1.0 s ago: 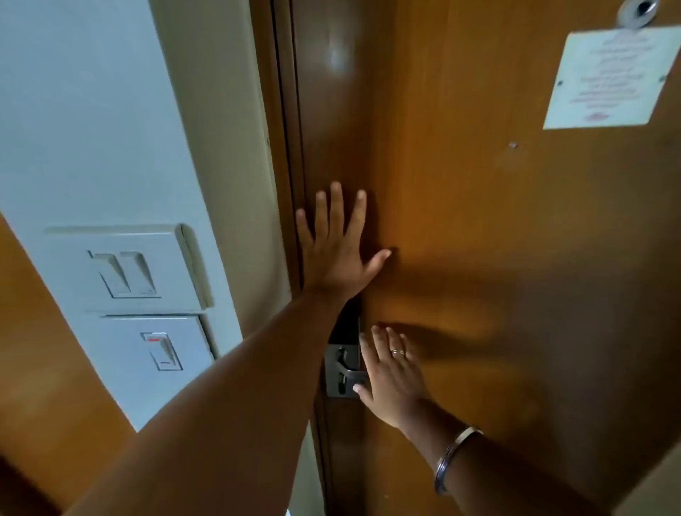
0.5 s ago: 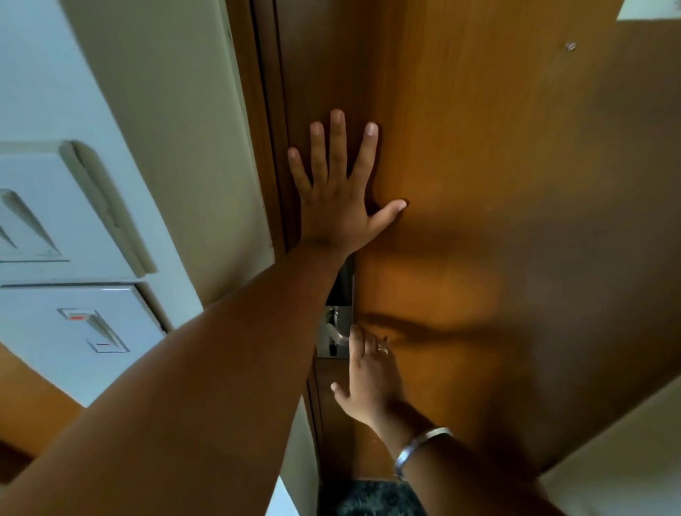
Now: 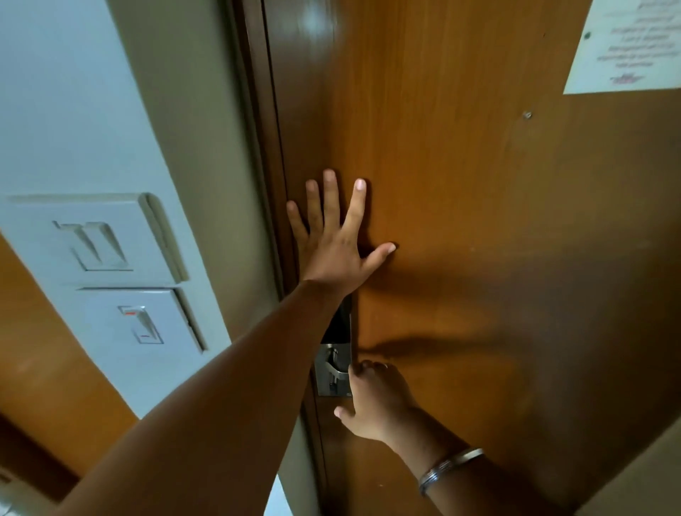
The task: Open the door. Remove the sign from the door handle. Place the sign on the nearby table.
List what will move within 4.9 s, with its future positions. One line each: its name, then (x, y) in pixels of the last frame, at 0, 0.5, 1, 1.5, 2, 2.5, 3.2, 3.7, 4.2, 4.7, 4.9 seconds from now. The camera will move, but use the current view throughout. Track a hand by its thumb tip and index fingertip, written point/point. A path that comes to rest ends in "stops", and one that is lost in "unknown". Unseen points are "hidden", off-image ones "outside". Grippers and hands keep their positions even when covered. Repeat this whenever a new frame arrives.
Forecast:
brown wooden door: (479, 255) (501, 320) (507, 508) hidden hidden hidden hidden outside outside stops
left hand: (392, 242)/(354, 175) (380, 298)/(362, 227) outside/(293, 428) outside outside outside outside outside unknown
right hand: (335, 404)/(352, 374) (364, 481)/(365, 438) outside unknown

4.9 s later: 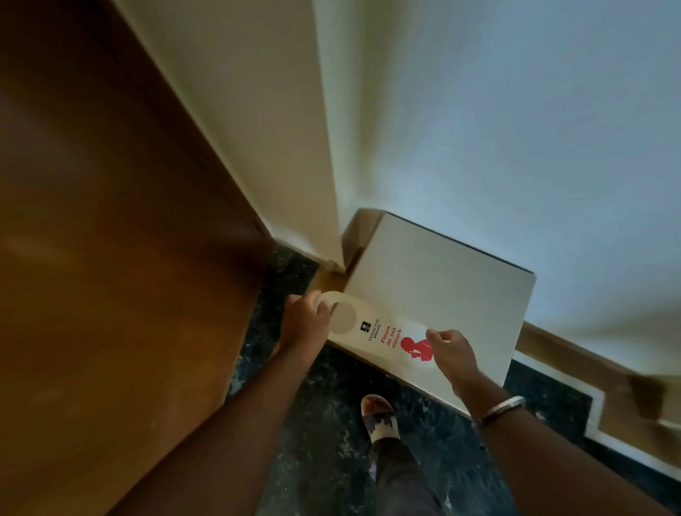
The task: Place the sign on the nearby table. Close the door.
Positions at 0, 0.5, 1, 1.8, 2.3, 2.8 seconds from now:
white do-not-disturb hanger sign: (378, 331) (412, 336) (400, 328) hidden hidden hidden
left hand: (323, 300)/(315, 289) (377, 308)/(376, 298) (358, 333)/(355, 299) unknown
right hand: (429, 331)/(425, 343) (447, 346)/(456, 341) (412, 355)/(406, 323) unknown

